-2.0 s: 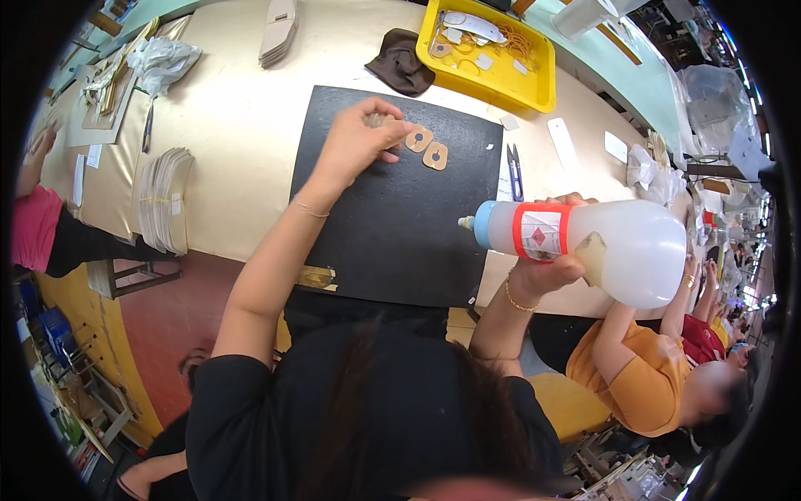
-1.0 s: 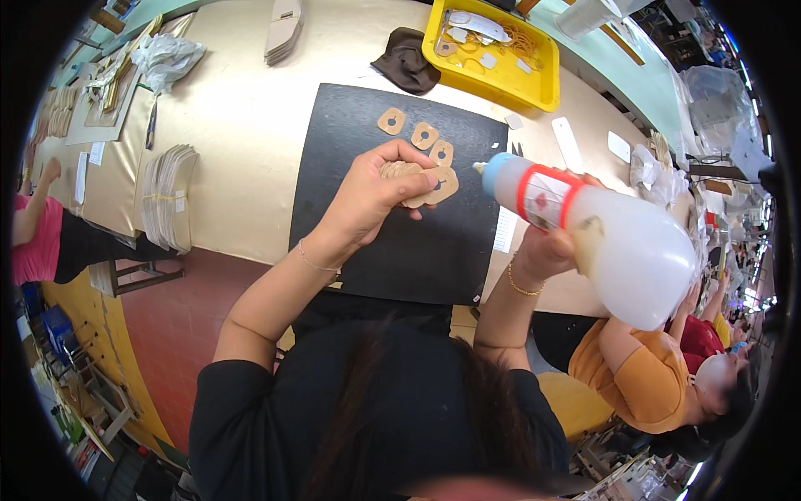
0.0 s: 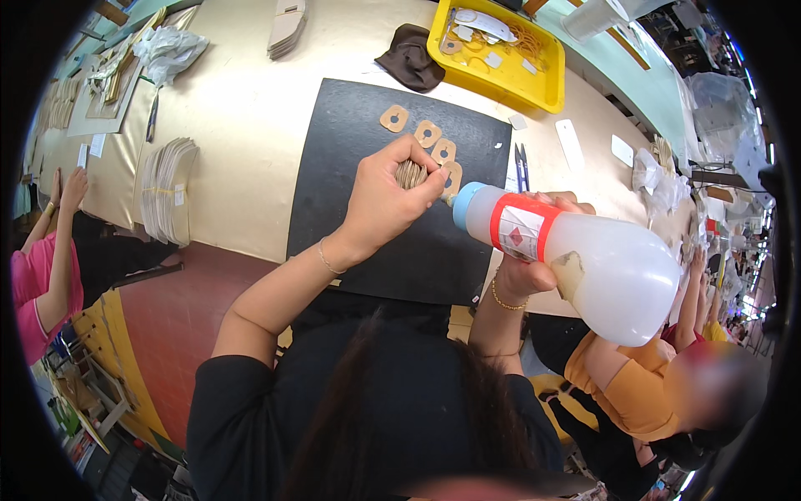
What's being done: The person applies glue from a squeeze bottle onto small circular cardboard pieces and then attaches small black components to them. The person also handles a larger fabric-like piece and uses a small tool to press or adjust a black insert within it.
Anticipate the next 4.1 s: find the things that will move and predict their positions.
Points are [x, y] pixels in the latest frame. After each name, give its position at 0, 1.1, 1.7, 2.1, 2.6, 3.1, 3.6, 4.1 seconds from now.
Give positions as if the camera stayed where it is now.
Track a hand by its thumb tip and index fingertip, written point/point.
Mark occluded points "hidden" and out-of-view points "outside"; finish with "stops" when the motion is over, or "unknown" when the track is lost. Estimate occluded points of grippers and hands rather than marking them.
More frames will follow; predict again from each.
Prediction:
plastic glue bottle with blue cap and red label: [569, 253] [593, 252] [585, 228] [596, 236] [586, 249] [604, 256] [608, 247] [595, 223]
stack of small brown cardboard pieces: [412, 174] [386, 161] [420, 181] [425, 184] [424, 180] [432, 148] [401, 155] [425, 182]
brown cardboard piece with hole: [451, 177] [427, 133] stops
brown cardboard piece with hole: hidden hidden hidden [457, 192] [455, 184] [453, 157] [448, 149] [448, 149]
brown cardboard piece with hole: hidden hidden hidden hidden hidden hidden [419, 153] [456, 193]
left hand: [445, 172]/[432, 175] [396, 146]/[402, 139] [455, 198]/[444, 187] [461, 198]/[447, 187] [456, 190]/[445, 178] [456, 161]/[442, 153] [416, 153]/[418, 138] [455, 198]/[450, 191]
right hand: [526, 296]/[560, 193] [579, 280]/[591, 200] [547, 260]/[590, 170] [565, 275]/[593, 177] [537, 289]/[570, 188] [582, 292]/[601, 203] [586, 278]/[616, 196] [556, 256]/[596, 166]

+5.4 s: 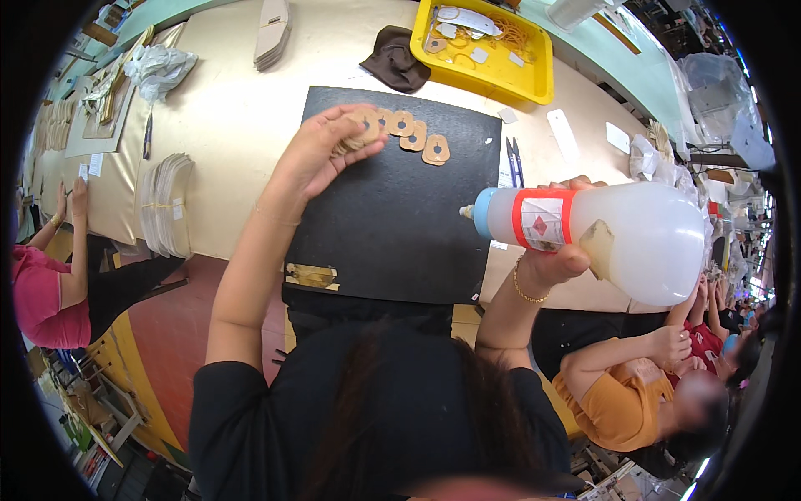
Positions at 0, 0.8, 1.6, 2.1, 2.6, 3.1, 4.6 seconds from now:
stack of small brown cardboard pieces: [355, 132] [398, 179] [403, 164] [362, 133] [397, 174] [406, 180] [406, 115]
brown cardboard piece with hole: [367, 123] [431, 180] [437, 169] [414, 138] stops
brown cardboard piece with hole: hidden hidden hidden hidden [429, 175] [440, 173] [433, 126]
left hand: [371, 115]/[374, 113] [428, 169]/[429, 167] [436, 159]/[423, 162] [384, 119]/[383, 119] [428, 171]/[419, 164] [429, 163]/[425, 163] [427, 125]/[417, 124]
right hand: [558, 260]/[600, 180] [560, 248]/[607, 168] [559, 273]/[581, 182] [580, 267]/[612, 187] [554, 241]/[596, 161] [560, 249]/[594, 165] [583, 281]/[596, 186]

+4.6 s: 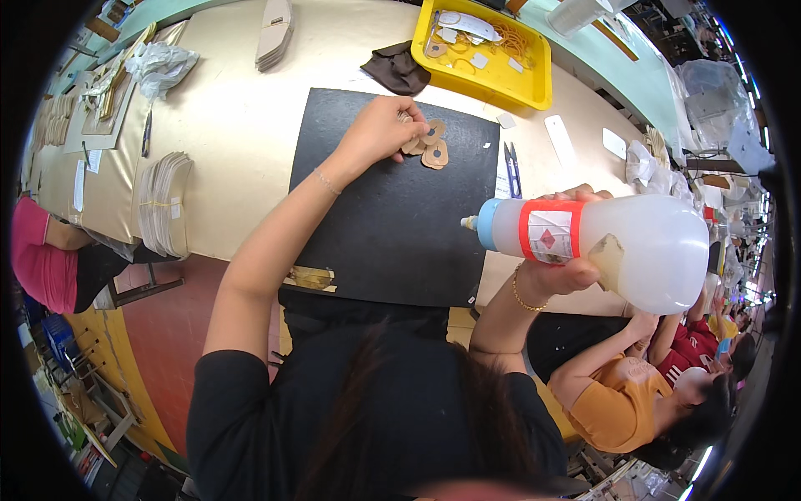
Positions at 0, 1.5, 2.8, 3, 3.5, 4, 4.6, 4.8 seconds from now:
plastic glue bottle with blue cap and red label: [595, 243] [581, 244] [599, 242] [598, 234] [587, 218] [588, 224] [597, 227] [588, 235]
stack of small brown cardboard pieces: [405, 119] [406, 171] [359, 129] [383, 155] [406, 173] stops
brown cardboard piece with hole: hidden [446, 164] [381, 111] stops
brown cardboard piece with hole: hidden hidden [369, 126] [406, 155] [436, 187] stops
left hand: [426, 129]/[417, 128] [436, 164]/[429, 166] [372, 110]/[373, 110] [403, 148]/[406, 133] [439, 181]/[435, 175] [447, 183]/[436, 181] [442, 186]/[436, 182] [439, 182]/[434, 177]
right hand: [580, 283]/[593, 190] [549, 275]/[574, 180] [588, 283]/[600, 188] [582, 276]/[610, 179] [543, 247]/[589, 159] [545, 250]/[582, 161] [564, 246]/[603, 174] [562, 265]/[599, 180]

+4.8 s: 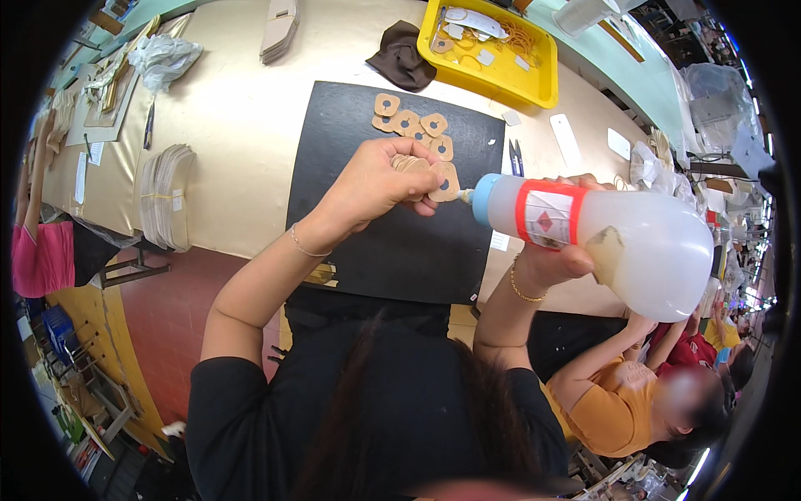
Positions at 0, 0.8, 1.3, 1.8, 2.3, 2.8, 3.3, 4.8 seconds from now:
plastic glue bottle with blue cap and red label: [593, 234] [586, 239] [593, 235] [587, 213] [591, 234] [574, 231] [583, 238] [593, 226]
stack of small brown cardboard pieces: [412, 168] [402, 140] [389, 149] [411, 174] [405, 163] [406, 167] [396, 157] [416, 171]
brown cardboard piece with hole: [444, 182] [423, 136] [411, 112] stops
brown cardboard piece with hole: hidden hidden [413, 143] [444, 175] [438, 176] [446, 172] [430, 162] [396, 123]
left hand: [444, 178]/[439, 173] [427, 141]/[419, 143] [405, 141]/[406, 133] [443, 178]/[438, 166] [437, 164]/[429, 162] [442, 168]/[428, 162] [427, 157]/[413, 155] [445, 165]/[442, 168]
right hand: [567, 264]/[605, 179] [565, 277]/[581, 188] [575, 270]/[596, 179] [540, 232]/[596, 159] [556, 264]/[584, 168] [523, 273]/[567, 170] [557, 276]/[576, 184] [546, 252]/[591, 164]

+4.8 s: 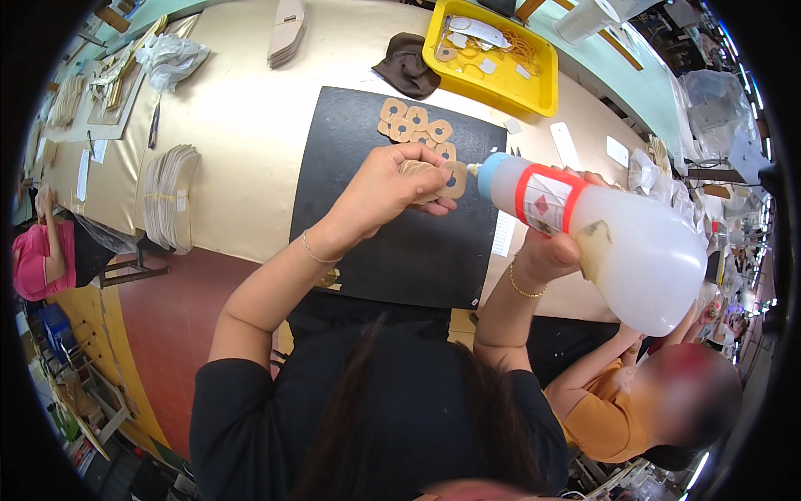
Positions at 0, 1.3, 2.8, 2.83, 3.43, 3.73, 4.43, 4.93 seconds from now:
plastic glue bottle with blue cap and red label: [593, 229] [595, 236] [574, 233] [573, 227] [581, 226] [590, 224] [575, 197] [564, 212]
stack of small brown cardboard pieces: [422, 177] [412, 145] [419, 171] [419, 166] [425, 143] [403, 159] [420, 179] [421, 175]
brown cardboard piece with hole: [452, 179] [438, 126] stops
brown cardboard piece with hole: hidden [432, 144] [457, 176] [457, 170] [445, 154] stops
brown cardboard piece with hole: hidden hidden hidden hidden hidden [419, 157] [449, 184] [451, 178]
left hand: [450, 171]/[447, 173] [427, 139]/[429, 131] [453, 173]/[440, 173] [453, 172]/[439, 171] [445, 155]/[433, 148] [421, 146]/[428, 139] [448, 182]/[443, 176] [448, 176]/[443, 172]
right hand: [549, 254]/[591, 170] [569, 259]/[601, 187] [544, 250]/[588, 186] [543, 247]/[588, 184] [576, 250]/[581, 189] [581, 247]/[593, 184] [531, 213]/[590, 158] [533, 236]/[574, 174]

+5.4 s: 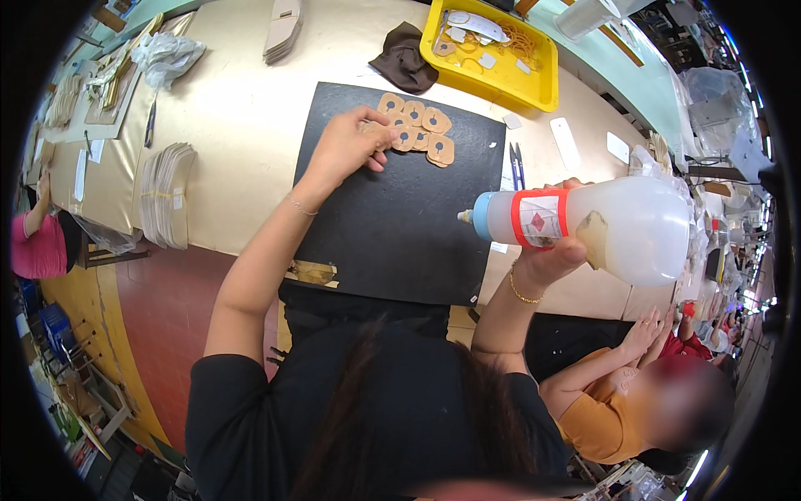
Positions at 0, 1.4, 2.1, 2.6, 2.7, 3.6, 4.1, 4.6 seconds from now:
stack of small brown cardboard pieces: [374, 129] [413, 172] [410, 166] [394, 118] [385, 118] [415, 174] [411, 159] [381, 117]
brown cardboard piece with hole: hidden [442, 177] [441, 174] [430, 135] stops
brown cardboard piece with hole: hidden hidden hidden hidden hidden [450, 172] [449, 163] [411, 129]
left hand: [396, 132]/[390, 127] [441, 168]/[440, 171] [439, 166]/[435, 169] [418, 117]/[407, 109] [406, 109]/[402, 101] [446, 168]/[443, 167] [448, 157]/[438, 161] [410, 116]/[400, 120]
right hand: [577, 254]/[586, 182] [557, 237]/[594, 167] [549, 250]/[579, 173] [577, 256]/[585, 177] [582, 256]/[588, 179] [548, 221]/[600, 167] [531, 256]/[578, 171] [557, 261]/[594, 185]

